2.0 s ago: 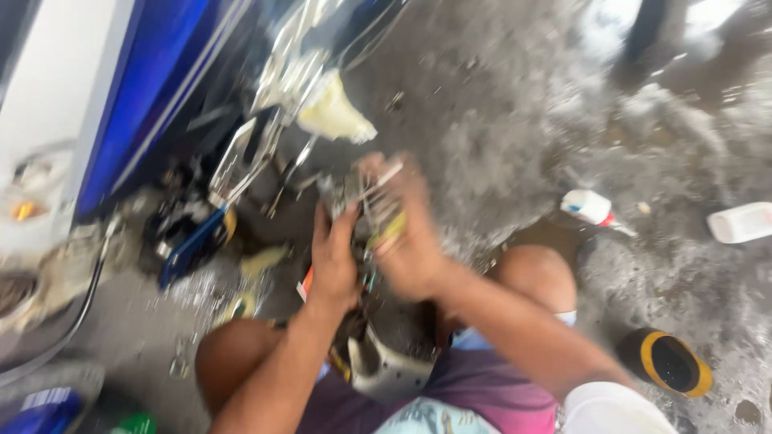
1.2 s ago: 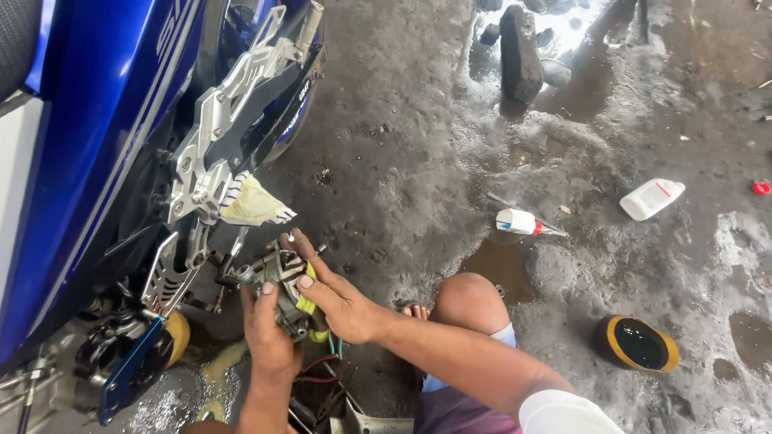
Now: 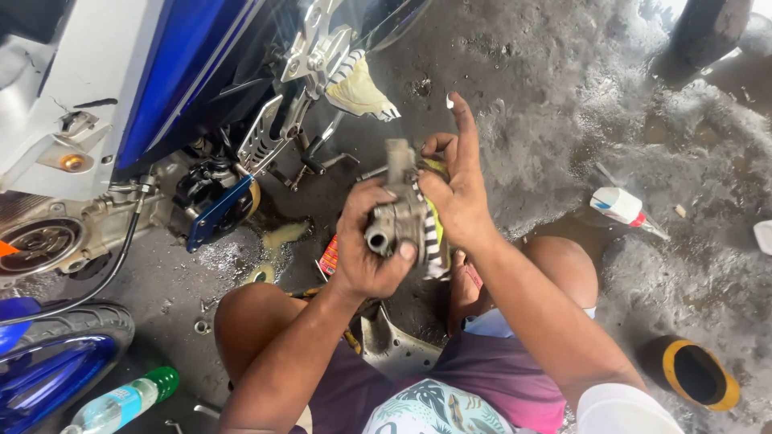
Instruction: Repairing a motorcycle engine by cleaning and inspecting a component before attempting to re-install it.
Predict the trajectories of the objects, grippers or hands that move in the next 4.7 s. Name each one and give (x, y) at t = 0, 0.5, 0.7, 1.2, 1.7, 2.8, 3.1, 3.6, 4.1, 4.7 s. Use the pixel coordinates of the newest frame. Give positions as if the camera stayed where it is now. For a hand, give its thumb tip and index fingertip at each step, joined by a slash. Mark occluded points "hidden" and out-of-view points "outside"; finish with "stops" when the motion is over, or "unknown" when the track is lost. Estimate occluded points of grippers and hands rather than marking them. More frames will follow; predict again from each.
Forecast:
silver metal water pump housing: (397, 217) (374, 228) (359, 226) (362, 227) (372, 238) (385, 233) (385, 232) (390, 235) (410, 255) (408, 253)
striped rag with yellow-green patch: (433, 229) (431, 242) (431, 228) (448, 199) (452, 187) (459, 181) (460, 179) (466, 182) (431, 220) (448, 193)
left hand: (416, 251)/(393, 196) (342, 240)/(351, 186) (322, 234)/(336, 183) (311, 222)/(317, 249) (326, 228)/(339, 252) (348, 208)/(374, 212) (345, 208)/(370, 212) (351, 207)/(376, 209) (402, 222)/(417, 228) (392, 216)/(404, 226)
right hand: (423, 180)/(463, 102) (411, 186)/(439, 113) (407, 198)/(462, 105) (486, 140)/(512, 75) (494, 143)/(519, 79) (462, 135)/(538, 81) (455, 133)/(515, 84) (496, 157)/(530, 100) (399, 197)/(431, 114) (420, 158)/(479, 95)

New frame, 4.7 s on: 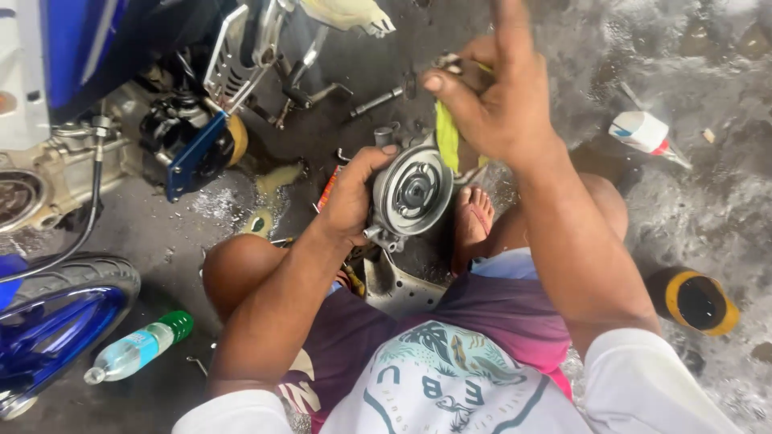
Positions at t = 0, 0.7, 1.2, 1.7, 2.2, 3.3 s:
silver metal water pump housing: (410, 193) (386, 157) (351, 136) (345, 137) (349, 132) (365, 116)
striped rag with yellow-green patch: (456, 121) (467, 101) (480, 119) (410, 113) (404, 132) (434, 172)
left hand: (391, 152)/(404, 162) (348, 116)/(403, 117) (298, 111)/(367, 104) (288, 111)/(354, 93) (290, 108)/(351, 91) (378, 120)/(341, 97)
right hand: (422, 77)/outside (460, 30)/outside (463, 66)/outside (408, 110)/(409, 38) (402, 132)/(390, 65) (427, 152)/(431, 46)

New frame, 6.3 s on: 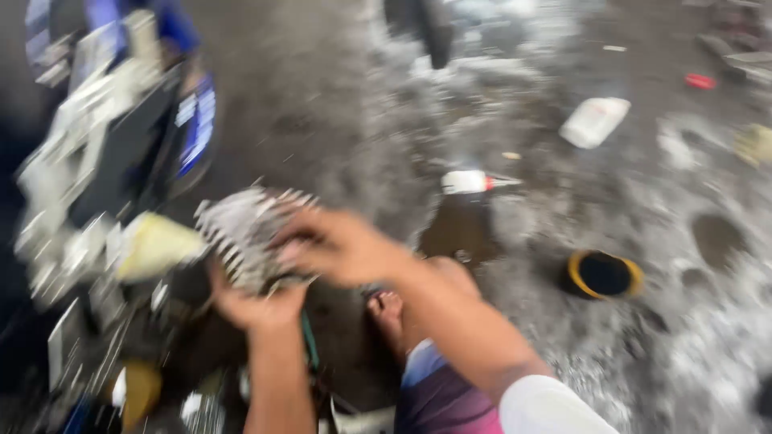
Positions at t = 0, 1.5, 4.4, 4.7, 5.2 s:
silver metal water pump housing: hidden (250, 402) (250, 402) (250, 402) (252, 377)
striped rag with yellow-green patch: (251, 235) (318, 299) (298, 306) stops
left hand: (210, 251)/(234, 220) (306, 304)/(299, 295) outside outside (267, 371)/(220, 387)
right hand: (284, 259)/(273, 244) (308, 239)/(300, 212) (266, 260)/(268, 239) (267, 311)/(233, 260) (271, 327)/(241, 262)

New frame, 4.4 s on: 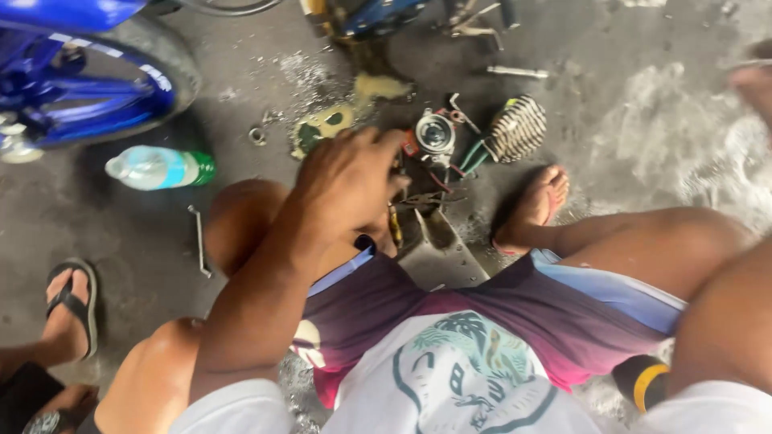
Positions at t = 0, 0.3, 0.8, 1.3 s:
silver metal water pump housing: (434, 136) (434, 136) (432, 120) (421, 135)
left hand: (405, 186)/(396, 147) (422, 174)/(417, 132) (449, 133)/(407, 93) (443, 148)/(405, 116)
right hand: (698, 87)/(719, 71) (692, 133)/(749, 54) (690, 153)/(757, 67) (723, 152)/outside

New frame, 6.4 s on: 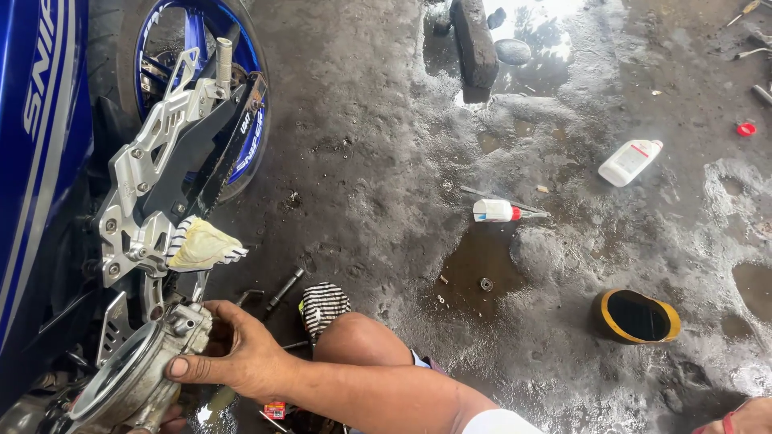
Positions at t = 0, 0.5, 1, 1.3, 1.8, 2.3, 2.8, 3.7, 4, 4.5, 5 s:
silver metal water pump housing: (139, 371) (142, 369) (142, 371) (142, 372) (184, 341) (151, 366) outside outside outside outside outside
right hand: (178, 365)/(185, 320) (181, 362)/(188, 313) (181, 361)/(189, 312) (180, 363)/(190, 313) (188, 343)/(197, 332) (166, 346)/(175, 359) outside outside/(172, 397) outside/(167, 403) outside/(149, 412) outside

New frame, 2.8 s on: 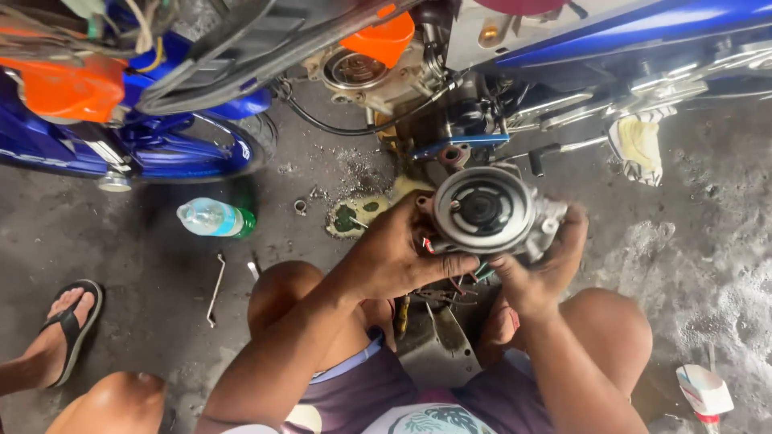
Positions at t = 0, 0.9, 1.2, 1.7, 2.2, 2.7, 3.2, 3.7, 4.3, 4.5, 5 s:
silver metal water pump housing: (487, 212) (494, 222) (490, 222) (497, 216) (418, 152) (384, 142) (389, 131) (375, 119) (366, 120) (370, 126) (378, 131)
left hand: (468, 270)/(452, 209) (497, 264)/(470, 198) (491, 261)/(462, 199) (484, 263)/(455, 213) (414, 195)/(384, 161) (383, 169)/(353, 152) (381, 156)/(353, 146) (369, 127)/(347, 126) (357, 135)/(338, 132) (366, 149)/(341, 137) (362, 163)/(344, 149)
right hand: (477, 261)/(546, 198) (496, 271)/(560, 220) (485, 269)/(551, 217) (501, 254)/(539, 205) (434, 194)/(459, 123) (405, 180)/(424, 125) (413, 163)/(439, 122) (407, 139)/(427, 116) (398, 138)/(410, 118) (401, 146)/(414, 115) (405, 154)/(418, 116)

